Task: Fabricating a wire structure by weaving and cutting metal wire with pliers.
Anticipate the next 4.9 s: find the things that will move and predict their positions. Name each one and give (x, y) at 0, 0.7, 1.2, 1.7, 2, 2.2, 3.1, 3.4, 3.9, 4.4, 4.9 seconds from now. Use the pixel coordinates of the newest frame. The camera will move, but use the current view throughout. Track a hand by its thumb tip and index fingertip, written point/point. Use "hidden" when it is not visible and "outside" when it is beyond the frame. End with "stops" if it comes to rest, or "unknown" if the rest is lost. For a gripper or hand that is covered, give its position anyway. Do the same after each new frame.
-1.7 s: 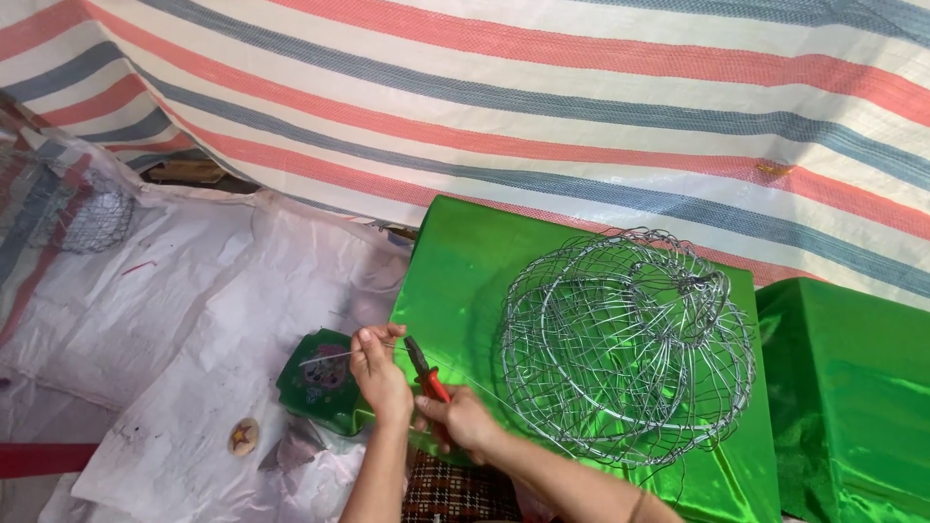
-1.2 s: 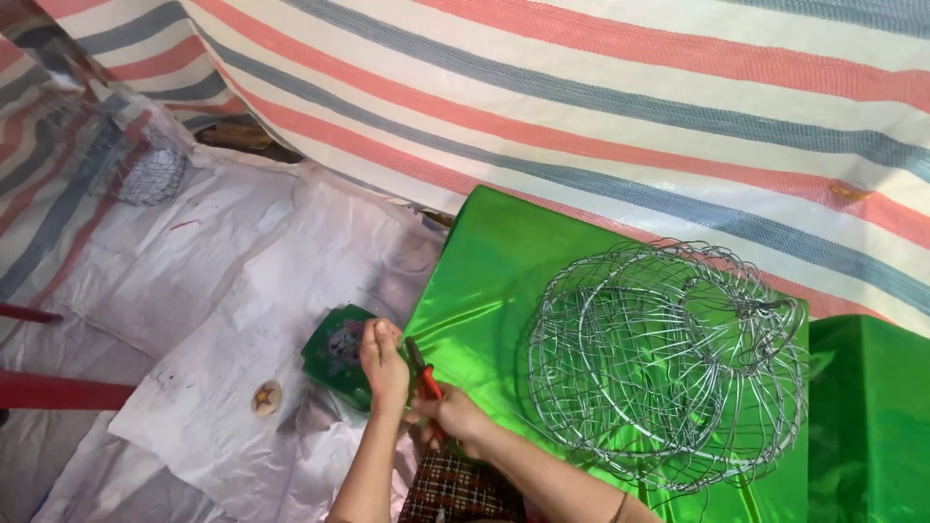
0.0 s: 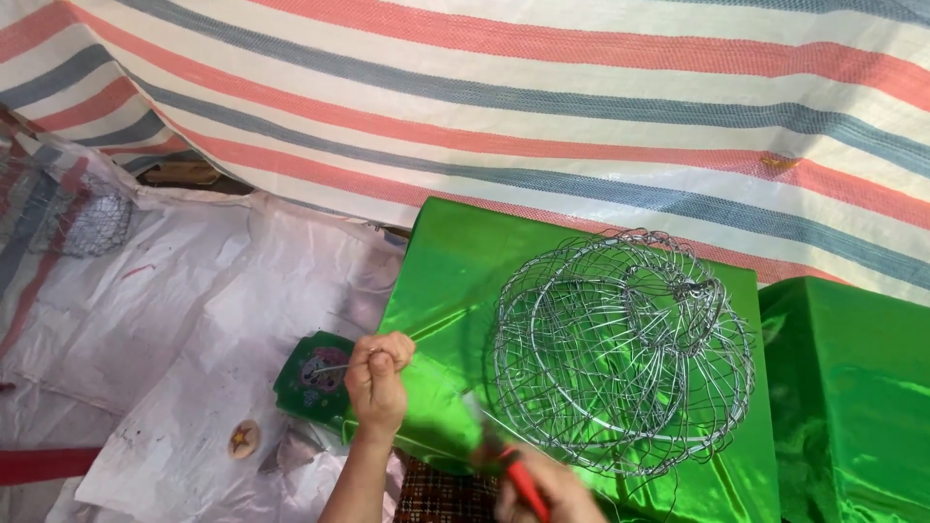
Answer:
red-handled pliers: (507, 456) (522, 426) (527, 417) (517, 382) (571, 370) (597, 350) (623, 407) (572, 399) (575, 389) (554, 386) (537, 394)
long silver wire strand: (421, 392) (455, 425) (484, 446) (463, 375) (480, 358) (491, 347) (544, 296) (552, 300) (542, 309) (509, 311) (496, 339)
short silver wire piece: hidden (440, 410) (458, 438) (356, 283) (442, 271) (467, 268) hidden hidden hidden (469, 296) (469, 296)
left hand: (385, 356)/(398, 352) (348, 340)/(373, 353) (464, 372)/(465, 404) (377, 286)/(394, 301) (429, 243)/(443, 234) (455, 288)/(464, 274) (511, 255)/(516, 247) (508, 255)/(515, 246) (493, 275)/(499, 264) (431, 269)/(460, 260) (441, 334)/(445, 309)
right hand: (517, 463)/(494, 460) (499, 466)/(502, 465) (515, 468)/(526, 473) (496, 430)/(507, 437) (541, 422)/(544, 428) (566, 398)/(567, 402) (572, 473)/(572, 403) (537, 467)/(536, 402) (534, 443)/(536, 386) (523, 434)/(522, 418) (507, 441)/(503, 429)

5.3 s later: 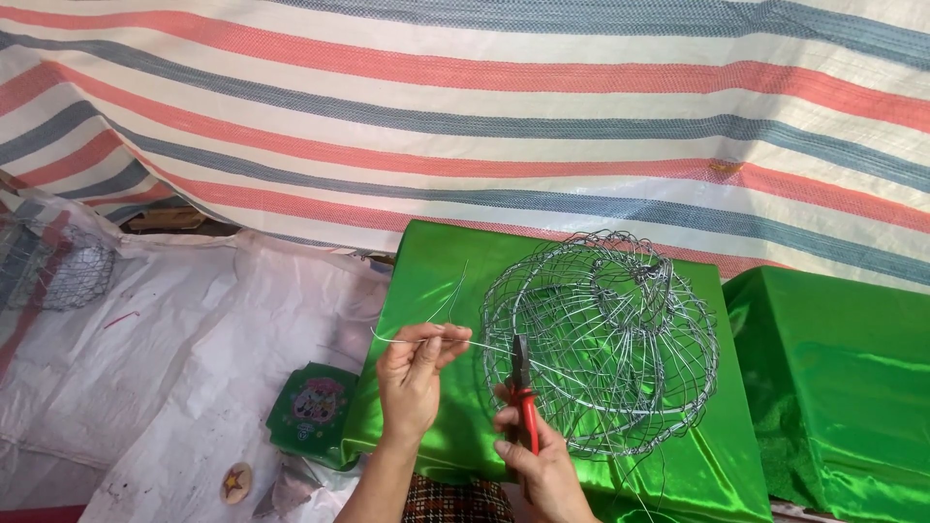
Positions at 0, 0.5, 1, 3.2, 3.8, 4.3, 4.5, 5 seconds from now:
red-handled pliers: (523, 397) (525, 402) (509, 412) hidden (694, 421) stops
long silver wire strand: (485, 346) (486, 352) (473, 368) (490, 454) (494, 388) (526, 468) (578, 494) outside
left hand: (439, 342)/(440, 331) (433, 345)/(434, 335) (459, 385)/(468, 376) (470, 453)/(497, 486) (425, 322)/(457, 350) (332, 353)/(360, 370) (359, 418)/(383, 431) (244, 442)/(279, 448)
right hand: (494, 450)/(493, 429) (498, 462)/(496, 408) (489, 472)/(507, 394) unknown

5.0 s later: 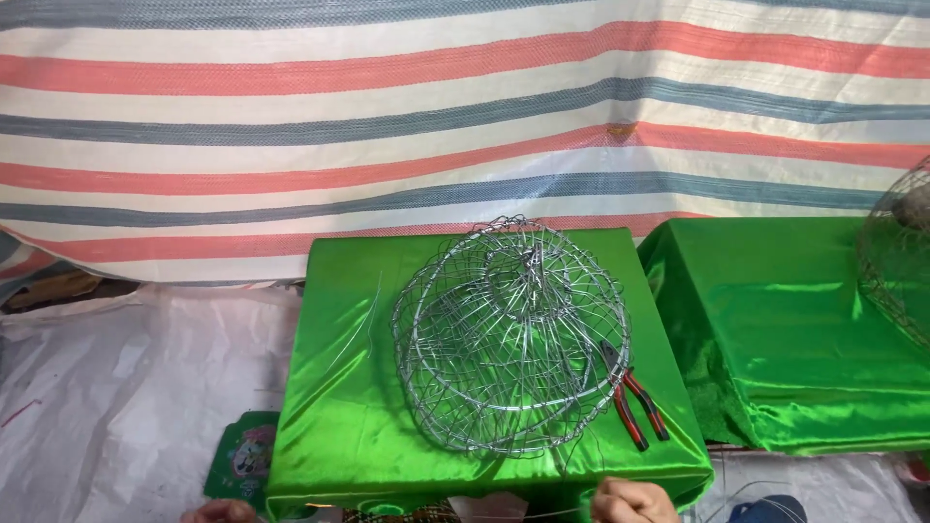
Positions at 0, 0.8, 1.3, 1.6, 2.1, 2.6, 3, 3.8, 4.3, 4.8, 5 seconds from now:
domed silver wire cage: (511, 338) (511, 338) (511, 338) (511, 338) (511, 338) (521, 334) (518, 324) (532, 270) (509, 266) (504, 270) (502, 270)
long silver wire strand: (494, 517) (428, 456) (504, 495) outside (617, 476) (674, 425) (707, 422) (770, 372) (593, 223) (548, 228) (552, 235)
left hand: (191, 498)/(232, 495) (453, 482)/(456, 513) unknown
right hand: (602, 506)/outside (576, 516)/(597, 489) outside/(660, 474) outside/(593, 504) (670, 478)/(670, 404) (760, 448)/(728, 427) (790, 407)/(759, 380) (834, 390)/(790, 364) (593, 226)/(594, 208) (545, 243)/(541, 209) (549, 248)/(542, 214)

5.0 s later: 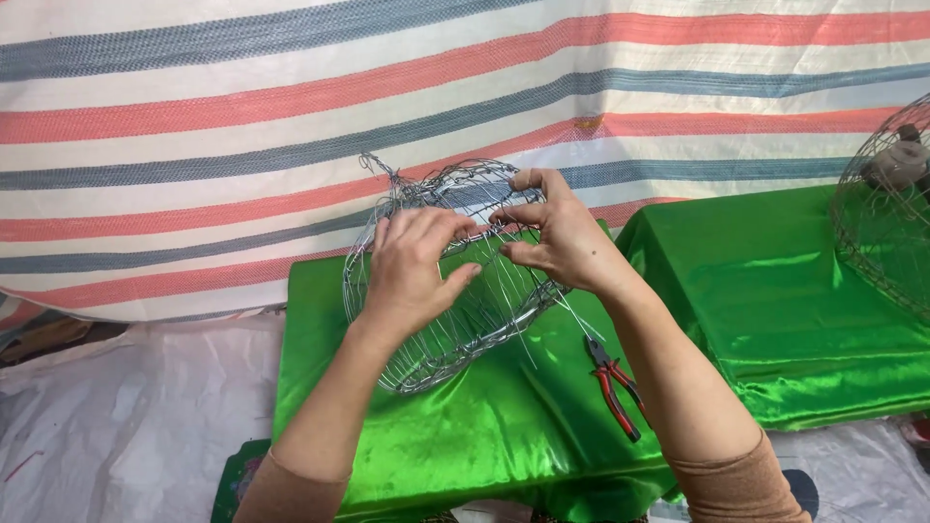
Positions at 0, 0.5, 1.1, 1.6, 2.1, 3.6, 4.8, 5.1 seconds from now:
domed silver wire cage: (458, 278) (467, 275) (473, 278) (472, 284) (475, 285) (486, 308) stops
long silver wire strand: (503, 238) (517, 212) (479, 223) (487, 247) (499, 237) (502, 351) (555, 362) (610, 406)
left hand: (471, 270)/(472, 226) (452, 266)/(440, 240) (440, 267)/(426, 238) (452, 286)/(478, 268) (461, 283)/(477, 280) (475, 335)/(478, 320) (471, 333)/(500, 304) (475, 328)/(487, 302)
right hand: (501, 252)/(491, 219) (535, 174)/(517, 174) (482, 148)/(472, 129) (505, 194)/(499, 173) (508, 193)/(487, 181) (516, 394)/(505, 375) (564, 429)/(550, 411) (602, 406)/(610, 402)

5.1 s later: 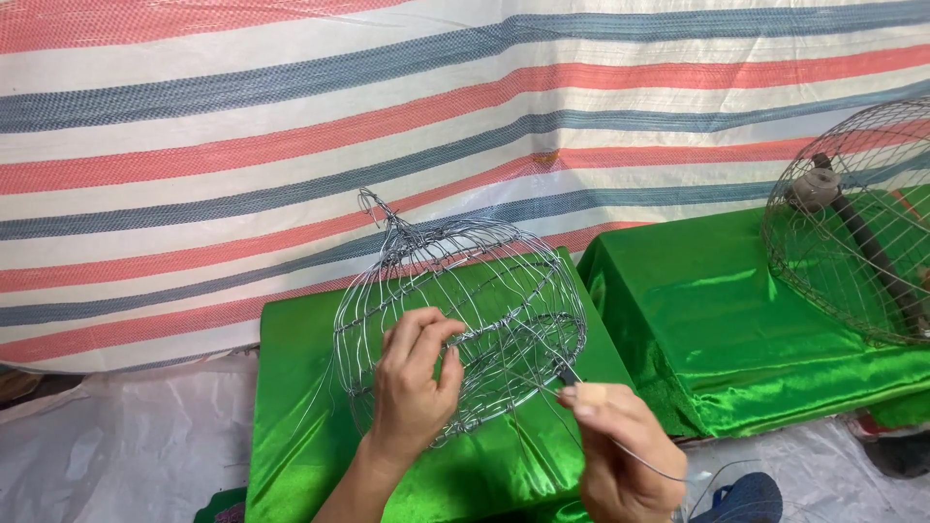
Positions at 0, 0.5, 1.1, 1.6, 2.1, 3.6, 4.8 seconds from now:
red-handled pliers: (573, 385) (573, 385) (573, 385) (573, 385) (573, 385) (573, 385) (640, 419)
domed silver wire cage: (459, 327) (462, 334) (470, 353) (476, 368) (479, 368) (480, 339) (482, 331)
long silver wire strand: (578, 414) (466, 338) (494, 363) (522, 441) (538, 458) (506, 471) (506, 453)
left hand: (449, 350)/(459, 325) (449, 355)/(443, 328) (496, 402)/(476, 370) (512, 434)/(489, 409) (510, 444)/(492, 420) (511, 497)/(515, 490) (488, 421)/(495, 427)
right hand: (571, 415)/(577, 410) (480, 345)/(470, 332) (528, 377)/(498, 336) (538, 480)/(521, 458) (572, 503)/(556, 446) outside/(526, 494) (651, 451)/(645, 439)

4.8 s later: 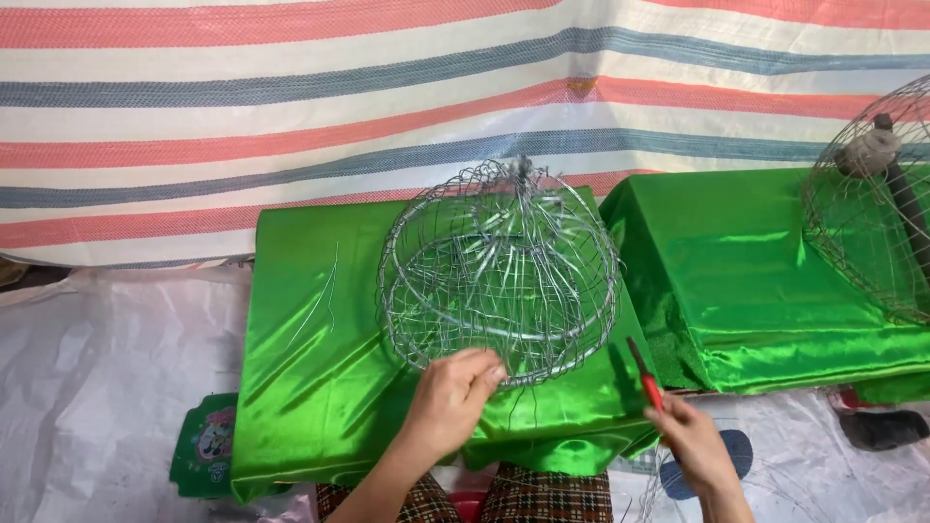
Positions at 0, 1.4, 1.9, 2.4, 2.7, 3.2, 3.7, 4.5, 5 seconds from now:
red-handled pliers: (650, 385) (515, 418) (516, 435) (578, 439) (595, 416) (602, 394) (600, 361) (585, 351) (594, 346)
domed silver wire cage: (500, 278) (505, 273) (505, 273) (505, 273) (505, 273) (503, 265) (504, 266) (500, 228) (506, 230)
long silver wire strand: (511, 404) (472, 415) (476, 413) (478, 401) hidden hidden hidden hidden hidden
left hand: (496, 370)/(502, 377) (462, 428)/(471, 433) (477, 425)/(488, 441) (474, 415)/(484, 419) (467, 398)/(478, 397) (464, 379)/(473, 377) (468, 415)/(476, 416) (482, 343)/(487, 336) (497, 346)/(494, 315)
right hand: (649, 416)/(644, 404) (561, 443)/(544, 414) (554, 499)/(532, 464) (586, 507)/(571, 481) (591, 465)/(586, 436) (598, 434)/(602, 415) (582, 384)/(606, 382) (573, 383)/(578, 381) (498, 378)/(489, 375)

